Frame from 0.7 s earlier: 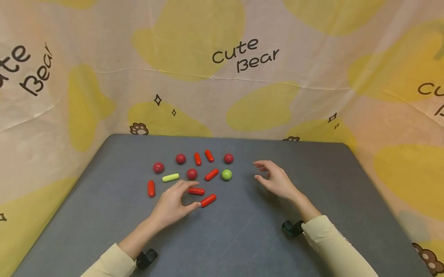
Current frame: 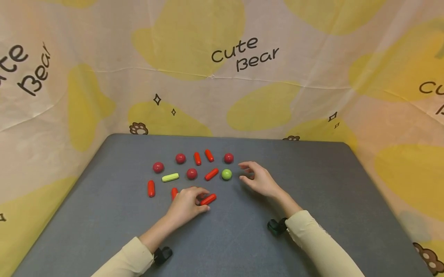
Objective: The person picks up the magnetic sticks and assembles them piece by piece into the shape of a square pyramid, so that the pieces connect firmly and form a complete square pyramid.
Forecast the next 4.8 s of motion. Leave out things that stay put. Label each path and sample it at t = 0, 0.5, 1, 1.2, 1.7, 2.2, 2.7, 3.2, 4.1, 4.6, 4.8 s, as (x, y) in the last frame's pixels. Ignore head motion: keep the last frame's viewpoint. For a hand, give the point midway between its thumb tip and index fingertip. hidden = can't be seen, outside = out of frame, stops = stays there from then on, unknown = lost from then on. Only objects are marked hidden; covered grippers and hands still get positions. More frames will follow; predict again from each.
red magnetic stick: (208, 200) (208, 200) (207, 198) (206, 196) (204, 190) (205, 186) (212, 183) (225, 185) (230, 188) stops
green magnetic ball: (227, 175) (227, 175) (227, 175) (227, 175) (227, 175) (228, 174) (235, 178) (244, 184) (245, 188) stops
left hand: (207, 202) (205, 202) (204, 199) (202, 197) (201, 191) (202, 188) (210, 184) (222, 186) (226, 188) stops
right hand: (237, 172) (230, 171) (227, 171) (226, 172) (221, 174) (222, 173) (231, 178) (240, 183) (242, 188) stops

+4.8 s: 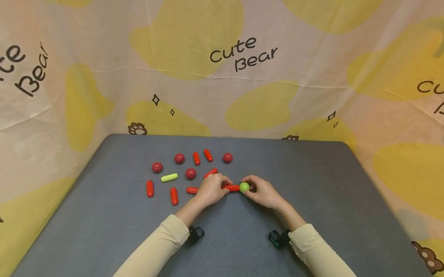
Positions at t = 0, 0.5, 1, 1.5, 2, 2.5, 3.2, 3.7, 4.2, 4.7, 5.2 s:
red magnetic ball: (228, 158) (228, 158) (228, 158) (228, 158) (228, 158) (228, 160) (225, 162) (218, 178) (217, 187) stops
left hand: (228, 188) (226, 188) (222, 173) (226, 157) (228, 157) (229, 160) (226, 161) (218, 178) (216, 187) stops

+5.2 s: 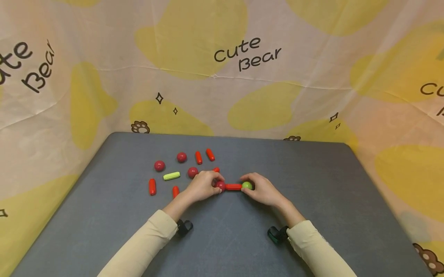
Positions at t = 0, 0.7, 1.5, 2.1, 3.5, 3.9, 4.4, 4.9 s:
red magnetic stick: (234, 187) (236, 189) (241, 190) (249, 191) stops
green magnetic ball: (247, 186) (248, 200) (249, 205) (253, 206) (254, 206) (252, 206) stops
red magnetic ball: (221, 186) (227, 181) (236, 181) (246, 180) stops
red magnetic stick: (199, 190) (199, 190) (199, 190) (199, 190) (205, 187) (217, 183) (228, 181) (234, 180)
left hand: (220, 186) (226, 180) (226, 177) (204, 181) (207, 188) (219, 183) (230, 181) (235, 180)
right hand: (238, 185) (234, 189) (238, 192) (246, 192) stops

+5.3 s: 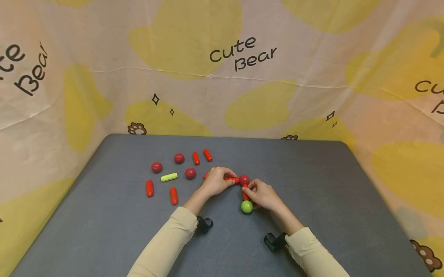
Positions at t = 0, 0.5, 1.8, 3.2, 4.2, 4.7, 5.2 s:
red magnetic ball: (190, 174) (190, 174) (190, 174) (193, 174) (217, 182) stops
left hand: (233, 179) (233, 179) (194, 163) (194, 172) (217, 181) stops
right hand: (243, 190) (240, 178) (240, 179) (240, 180) (240, 181) stops

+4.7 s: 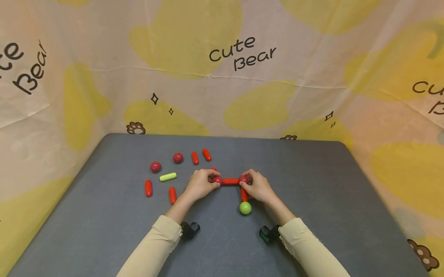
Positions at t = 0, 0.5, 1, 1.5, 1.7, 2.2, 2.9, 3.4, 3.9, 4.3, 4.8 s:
red magnetic stick: (244, 195) (245, 196) (239, 197) (238, 197) (237, 197) (234, 199) (233, 203) stops
green magnetic ball: (245, 208) (245, 209) (228, 206) (224, 204) (224, 204) (220, 203) stops
red magnetic ball: (245, 181) (247, 182) (250, 188) (248, 191) (247, 192) (246, 197) (247, 203) stops
red magnetic stick: (230, 182) (233, 182) (241, 180) (240, 181) (239, 180) (242, 182) (244, 188) stops
red magnetic ball: (217, 182) (220, 181) (231, 171) (233, 171) (233, 171) (237, 172) (242, 177) stops
left hand: (217, 180) (217, 180) (225, 195) (226, 205) (226, 205) (222, 203) (219, 203) (215, 178) (210, 169) (210, 172) (210, 172)
right hand: (239, 180) (241, 183) (246, 189) (244, 188) (243, 182) (240, 185) (242, 192) stops

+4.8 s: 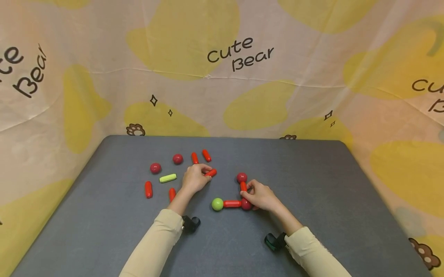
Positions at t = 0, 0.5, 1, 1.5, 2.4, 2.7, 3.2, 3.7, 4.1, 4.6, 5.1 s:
red magnetic stick: (211, 173) (219, 176) (227, 178) stops
red magnetic ball: (178, 159) (178, 159) (178, 159) (178, 159) (178, 159) (178, 159) (178, 159) (178, 159) (178, 159) (179, 160) (188, 160)
left hand: (209, 173) (218, 176) (226, 178) (228, 178) (229, 178) (227, 177) (206, 160) (183, 149) (179, 154) (178, 157) (189, 158)
right hand: (241, 193) (241, 193) (241, 193) (241, 193) (239, 179) stops

